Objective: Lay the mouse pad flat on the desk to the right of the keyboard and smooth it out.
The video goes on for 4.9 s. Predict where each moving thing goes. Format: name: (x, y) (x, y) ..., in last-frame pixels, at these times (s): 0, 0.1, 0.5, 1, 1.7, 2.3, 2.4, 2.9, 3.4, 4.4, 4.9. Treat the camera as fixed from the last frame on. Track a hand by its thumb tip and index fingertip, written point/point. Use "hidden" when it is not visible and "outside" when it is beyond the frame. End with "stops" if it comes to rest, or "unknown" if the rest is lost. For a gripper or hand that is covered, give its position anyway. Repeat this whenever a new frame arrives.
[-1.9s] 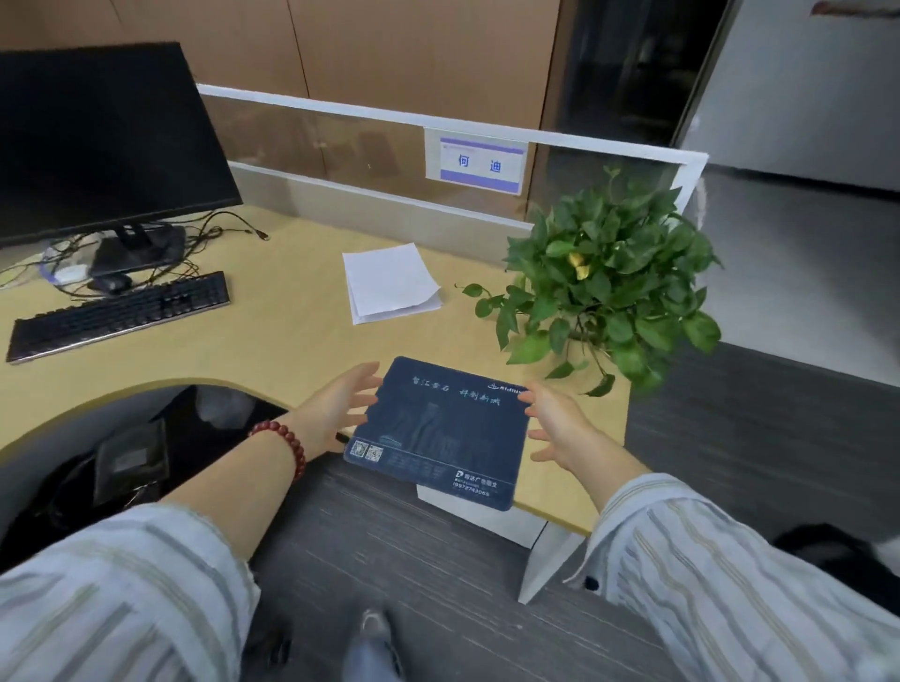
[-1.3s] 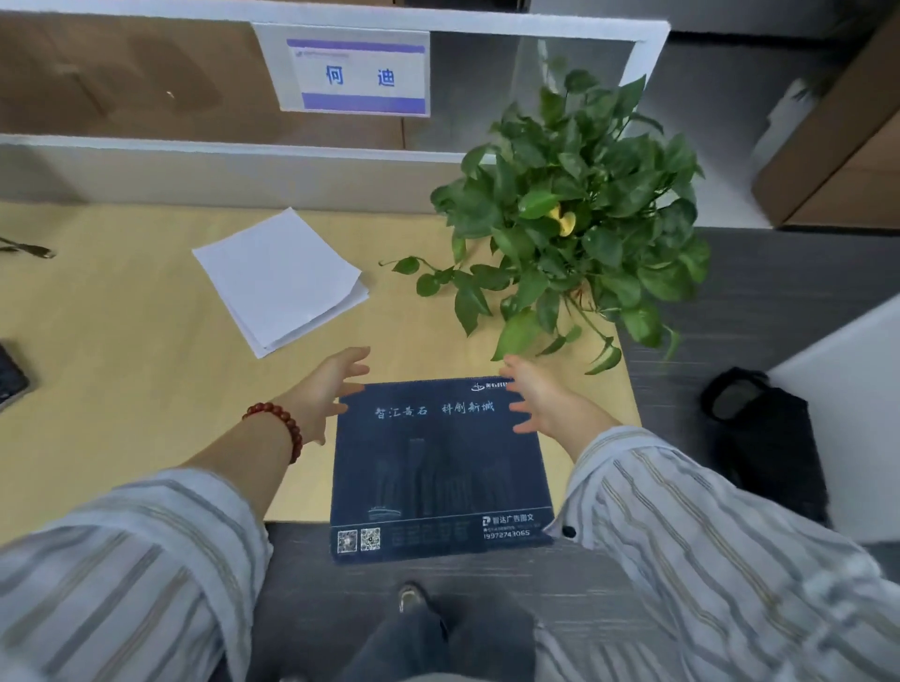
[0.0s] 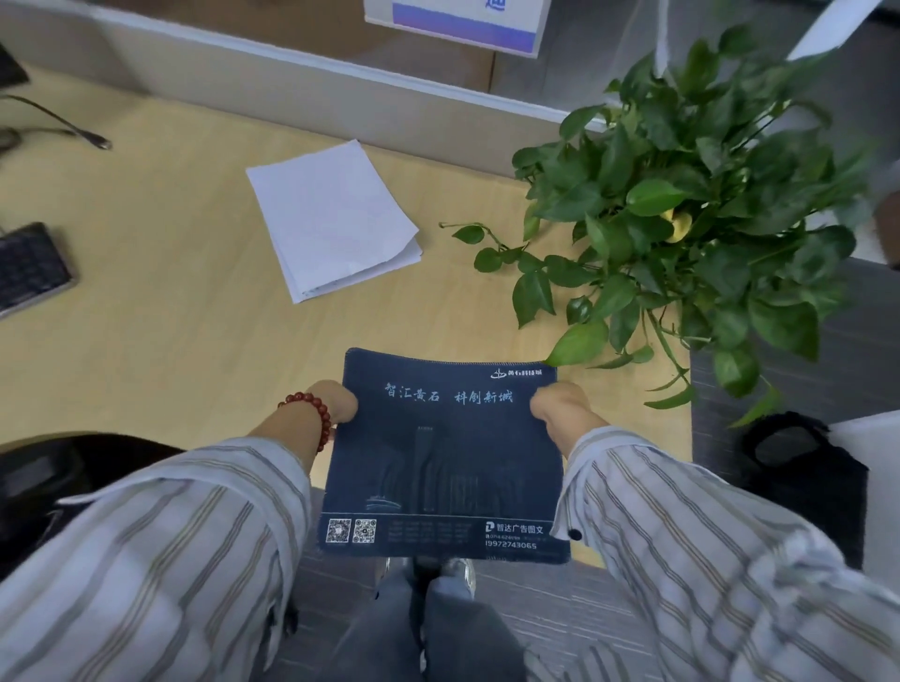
dark blue mouse pad: (446, 457) (435, 441) (318, 395) (124, 322) (137, 271) (202, 246) (203, 247) (191, 251) (189, 246) stops
left hand: (343, 402)/(346, 415) (336, 393)/(337, 395) (168, 372)/(173, 370) outside outside/(14, 253) (89, 239)/(92, 252) (90, 244)/(92, 259) (78, 251)/(71, 253) (124, 243)/(89, 204) (156, 203)/(144, 180) (157, 201)/(134, 180)
right hand: (541, 401)/(547, 402) (535, 377)/(547, 380) (411, 277)/(410, 270) (213, 210)/(226, 221) (206, 196)/(220, 203) (254, 170)/(271, 182) (254, 172)/(276, 185) (251, 178)/(268, 193) (229, 174)/(249, 163) (169, 197)/(160, 179) (192, 175)/(203, 154)

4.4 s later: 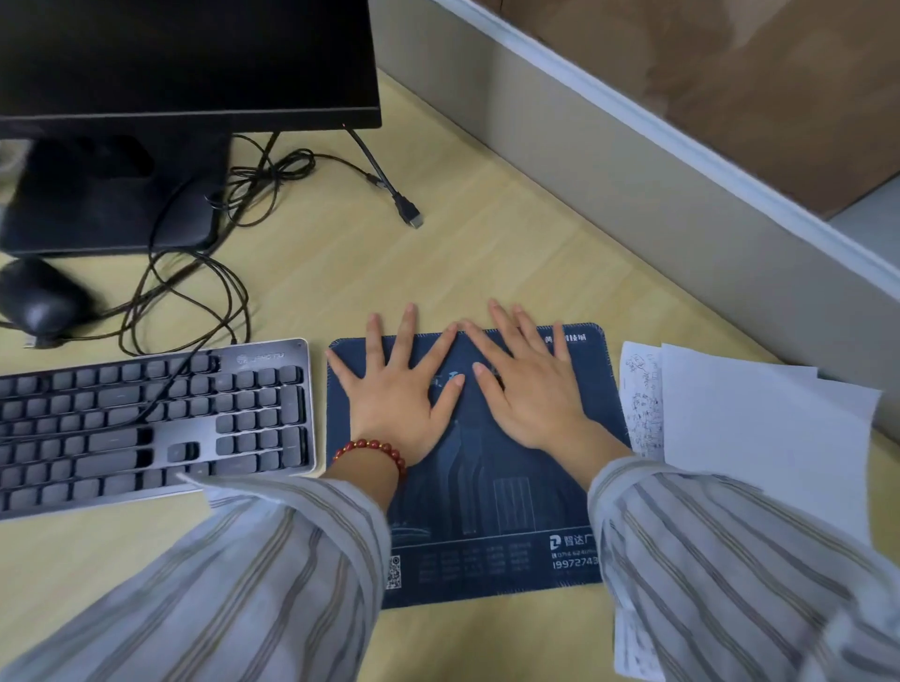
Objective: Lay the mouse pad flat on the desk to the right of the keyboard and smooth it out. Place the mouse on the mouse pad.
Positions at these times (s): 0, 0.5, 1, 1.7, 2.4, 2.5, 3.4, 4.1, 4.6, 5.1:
left hand: (459, 371)/(453, 318) (463, 370)/(439, 310) (454, 375)/(434, 316) (441, 432)/(418, 365) (442, 519)/(423, 439) (440, 519)/(422, 442) (441, 531)/(423, 444) outside/(42, 597) unknown
right hand: (478, 362)/(469, 315) (527, 343)/(540, 292) (534, 339)/(562, 292) (529, 391)/(551, 335) (523, 490)/(540, 422) (533, 494)/(547, 424) (561, 488)/(576, 423) (574, 597)/(558, 506) unknown

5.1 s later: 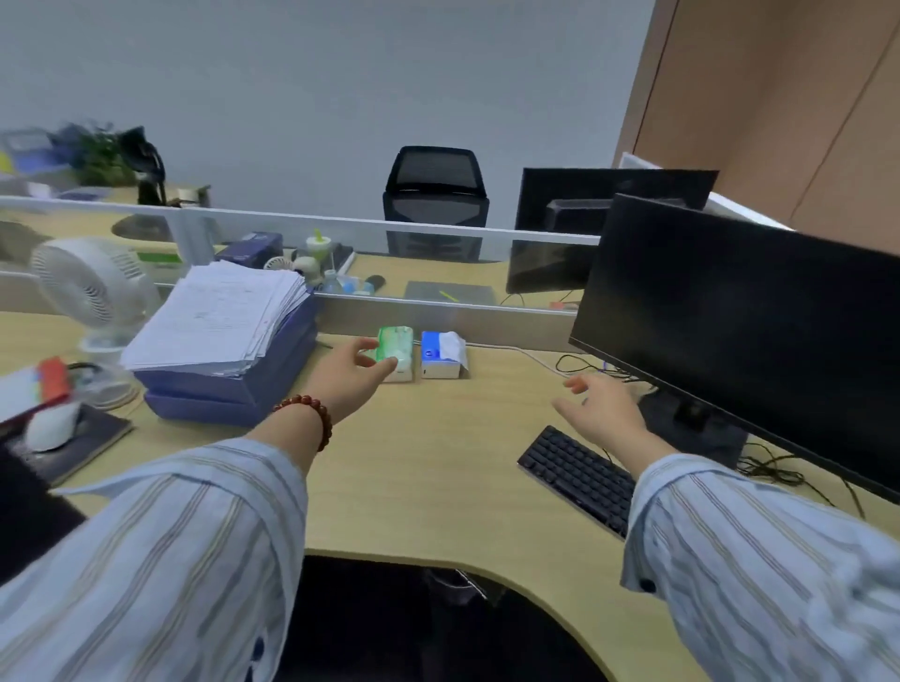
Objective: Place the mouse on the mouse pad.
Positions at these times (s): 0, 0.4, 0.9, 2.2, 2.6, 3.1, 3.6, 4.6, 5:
black wired mouse: hidden hidden hidden (629, 440) (644, 414) (732, 397) outside outside outside
left hand: (397, 357)/(382, 344) (364, 313)/(359, 322) (462, 297)/(451, 297) (599, 374)/(594, 383) (573, 367)/(571, 377) (620, 391)/(620, 396) outside outside outside
right hand: (553, 397)/(564, 384) (462, 332)/(467, 327) (519, 330)/(529, 334) (622, 452)/(646, 443) (630, 422)/(662, 418) (703, 401)/(754, 405) outside outside outside

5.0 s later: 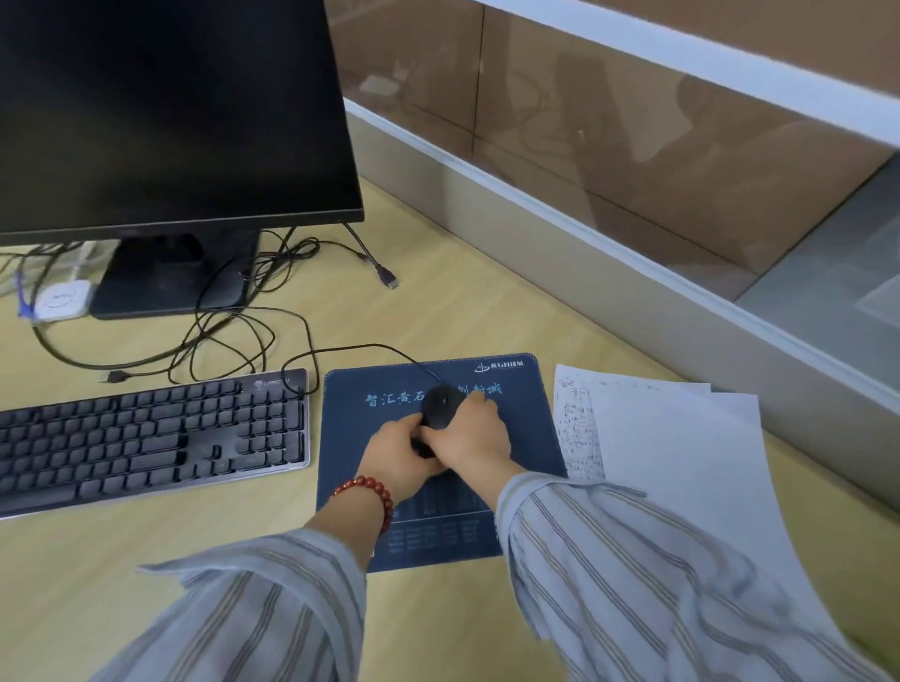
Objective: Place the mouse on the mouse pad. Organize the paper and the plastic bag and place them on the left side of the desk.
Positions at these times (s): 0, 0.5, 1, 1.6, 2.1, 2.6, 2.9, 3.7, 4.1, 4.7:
thin stack of white paper: (675, 457) (675, 457) (680, 520) (654, 519) (648, 513) (701, 548) (700, 506) (616, 391) (619, 366) (685, 321)
clear and red plastic bag: hidden hidden hidden hidden hidden hidden hidden (593, 581) outside outside
left hand: (448, 458)/(437, 432) (435, 396)/(416, 360) (609, 448)/(585, 418) (597, 439)/(564, 386) (577, 432)/(553, 384) (605, 445)/(586, 408) (631, 436)/(592, 421) (522, 330)/(506, 321) (550, 388)/(511, 406) (586, 444)/(596, 444)
right hand: (417, 426)/(467, 403) (495, 383)/(521, 365) (733, 475)/(779, 486) (688, 453)/(743, 453) (681, 452)/(696, 457) (721, 496)/(736, 493) (731, 450)/(727, 437) (656, 372)/(644, 357) (643, 370)/(642, 362) (717, 360)/(711, 351)

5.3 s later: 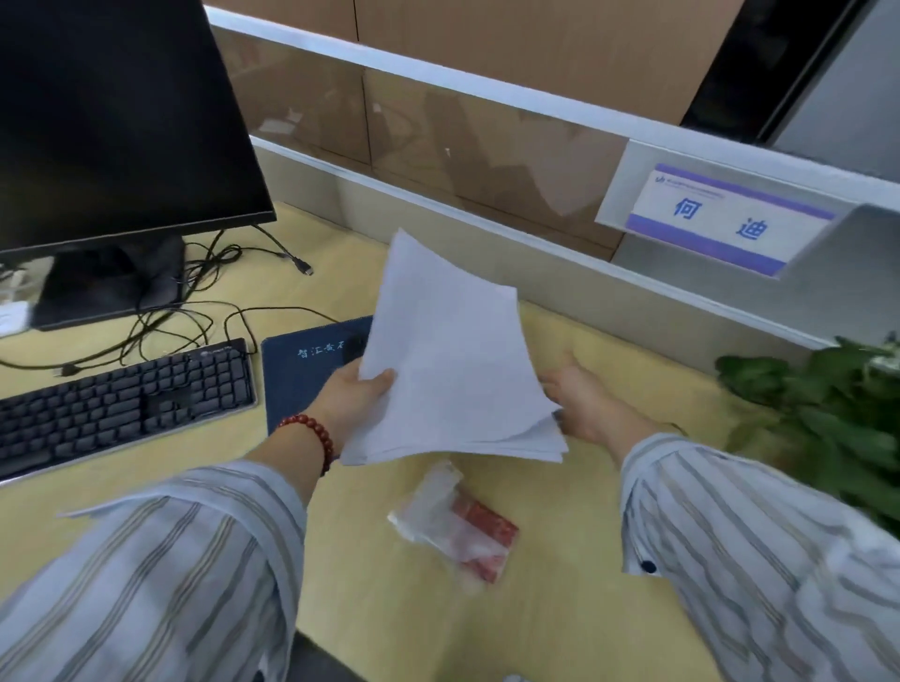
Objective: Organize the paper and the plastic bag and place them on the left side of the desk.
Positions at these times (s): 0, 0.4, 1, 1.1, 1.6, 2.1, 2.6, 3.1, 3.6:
thin stack of white paper: (450, 363) (319, 433) (67, 264) outside outside outside outside outside outside
clear and red plastic bag: (454, 523) (432, 540) (53, 277) (9, 260) outside outside outside outside outside
left hand: (394, 367)/(397, 364) (246, 465)/(258, 451) outside outside outside outside outside outside outside
right hand: (551, 347)/(518, 382) (432, 554)/(443, 544) outside/(80, 261) outside/(17, 240) outside outside outside outside outside

